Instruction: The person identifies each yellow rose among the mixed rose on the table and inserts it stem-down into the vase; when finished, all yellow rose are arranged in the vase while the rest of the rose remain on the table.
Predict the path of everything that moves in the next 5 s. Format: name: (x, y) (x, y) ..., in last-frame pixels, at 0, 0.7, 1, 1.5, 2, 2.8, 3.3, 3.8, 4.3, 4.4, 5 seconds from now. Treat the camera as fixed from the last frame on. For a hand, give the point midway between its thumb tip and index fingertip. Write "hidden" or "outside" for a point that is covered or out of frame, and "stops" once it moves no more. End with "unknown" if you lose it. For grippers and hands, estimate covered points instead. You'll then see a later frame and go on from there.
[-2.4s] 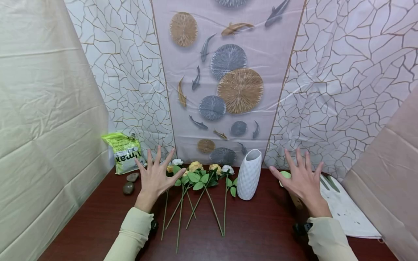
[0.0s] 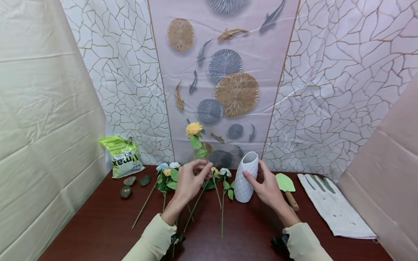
yellow rose: (204, 155) (216, 118) (236, 121) (254, 139) (251, 151) (248, 154) stops
yellow rose: (181, 191) (181, 191) (181, 191) (181, 191) (181, 191) (181, 191) (181, 191) (182, 195) (184, 187) (185, 183) (197, 155)
left hand: (216, 164) (232, 129) (245, 132) (255, 149) (251, 154) (203, 167) (186, 187) (187, 194) (190, 184) (192, 180) (205, 153)

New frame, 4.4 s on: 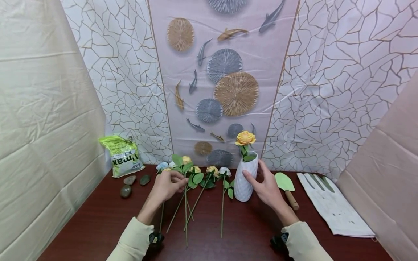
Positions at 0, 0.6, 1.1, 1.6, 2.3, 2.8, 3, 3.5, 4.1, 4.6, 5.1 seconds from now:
yellow rose: (185, 182) (198, 154) (202, 121) (215, 120) (232, 134) (242, 136) (244, 137) stops
left hand: (192, 179) (205, 152) (213, 126) (223, 122) (239, 136) (247, 143) (249, 146) (248, 148) (220, 162) (210, 180) (207, 191)

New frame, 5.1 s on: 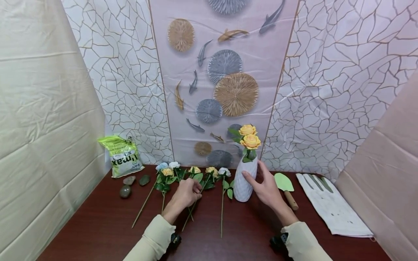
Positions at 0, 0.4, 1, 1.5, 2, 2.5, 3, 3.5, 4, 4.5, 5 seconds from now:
yellow rose: (204, 186) (205, 186) (207, 167) (203, 148) (202, 121) (221, 124) (232, 133) (236, 136) (239, 137) (245, 138) (243, 140)
left hand: (206, 191) (207, 191) (211, 174) (212, 154) (217, 129) (233, 132) (241, 141) (242, 146) (243, 144) (248, 149) (246, 153)

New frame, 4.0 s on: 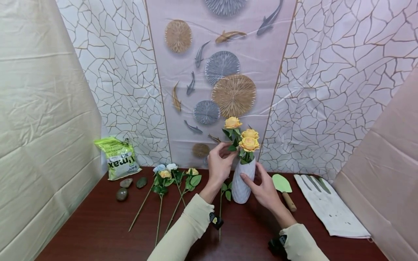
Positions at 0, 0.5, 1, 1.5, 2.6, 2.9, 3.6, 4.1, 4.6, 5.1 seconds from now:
yellow rose: (185, 188) (185, 188) (185, 188) (185, 188) (185, 191) (186, 191) (190, 186) (196, 176) (207, 158) (210, 129)
left hand: (241, 146) (246, 151) (244, 155) (227, 160) (190, 191) (190, 192) (193, 189) (200, 181) (212, 164) (219, 137)

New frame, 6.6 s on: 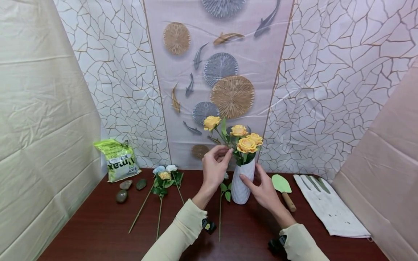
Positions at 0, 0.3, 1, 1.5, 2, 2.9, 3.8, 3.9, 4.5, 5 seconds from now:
yellow rose: (225, 141) (225, 142) (233, 142) (233, 141) (237, 141) stops
yellow rose: (161, 194) (161, 194) (161, 194) (161, 194) (161, 194) (161, 194) (162, 196) (164, 196) (165, 194) (171, 173)
left hand: (235, 149) (236, 151) (239, 155) (239, 147) (241, 153) (180, 169) (168, 192) (168, 193) (168, 190) (175, 172)

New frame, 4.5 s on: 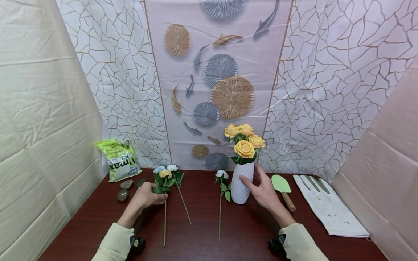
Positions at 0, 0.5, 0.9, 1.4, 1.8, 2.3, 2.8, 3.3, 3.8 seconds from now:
yellow rose: (165, 193) (171, 171) (181, 153) (188, 137) (197, 134) (217, 143) (229, 151) (232, 153) (233, 152)
left hand: (168, 190) (176, 171) (188, 154) (199, 137) (208, 134) (226, 142) (238, 154) (239, 161) (238, 155)

